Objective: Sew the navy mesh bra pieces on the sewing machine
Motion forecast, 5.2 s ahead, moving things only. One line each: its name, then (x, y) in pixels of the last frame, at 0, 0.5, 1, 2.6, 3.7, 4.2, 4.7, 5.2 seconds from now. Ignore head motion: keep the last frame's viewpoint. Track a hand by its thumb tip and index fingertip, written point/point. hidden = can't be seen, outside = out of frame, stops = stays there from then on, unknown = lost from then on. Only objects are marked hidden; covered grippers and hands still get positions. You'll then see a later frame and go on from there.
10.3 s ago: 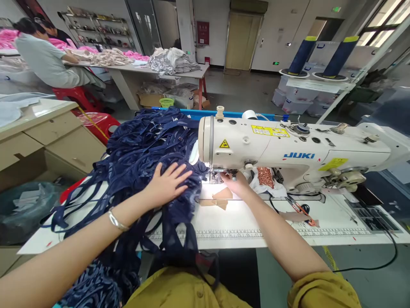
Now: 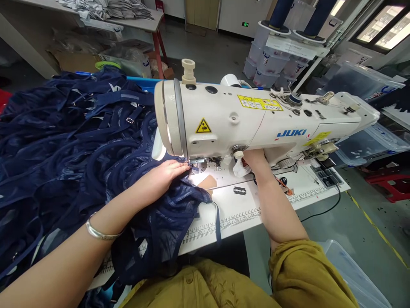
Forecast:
left hand: (173, 173)/(191, 169) (169, 176)/(189, 169) (182, 173)/(190, 171) (187, 169)/(186, 168) (179, 171)/(191, 168) (181, 171)/(185, 169) (185, 171)/(190, 169) (185, 172)/(190, 168)

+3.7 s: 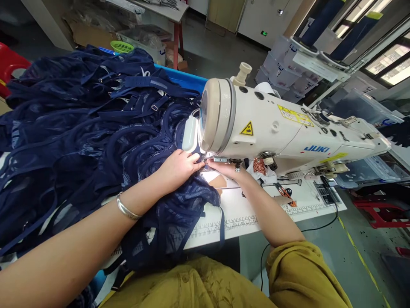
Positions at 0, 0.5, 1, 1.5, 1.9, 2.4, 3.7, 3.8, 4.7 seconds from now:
left hand: (192, 166)/(203, 164) (194, 165)/(197, 164) (201, 166)/(204, 166) stops

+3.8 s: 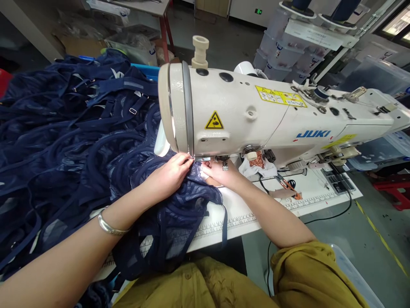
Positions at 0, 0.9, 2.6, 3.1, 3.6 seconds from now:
navy mesh bra: (180, 210) (178, 209) (163, 210) (164, 211) (165, 207)
left hand: (187, 169)/(193, 167) (189, 169)/(196, 166) (163, 170)/(182, 167) (177, 168)/(181, 169) (177, 165)/(189, 167)
right hand: (202, 163)/(201, 162) (202, 165)/(201, 165) (249, 146)/(244, 140) unknown

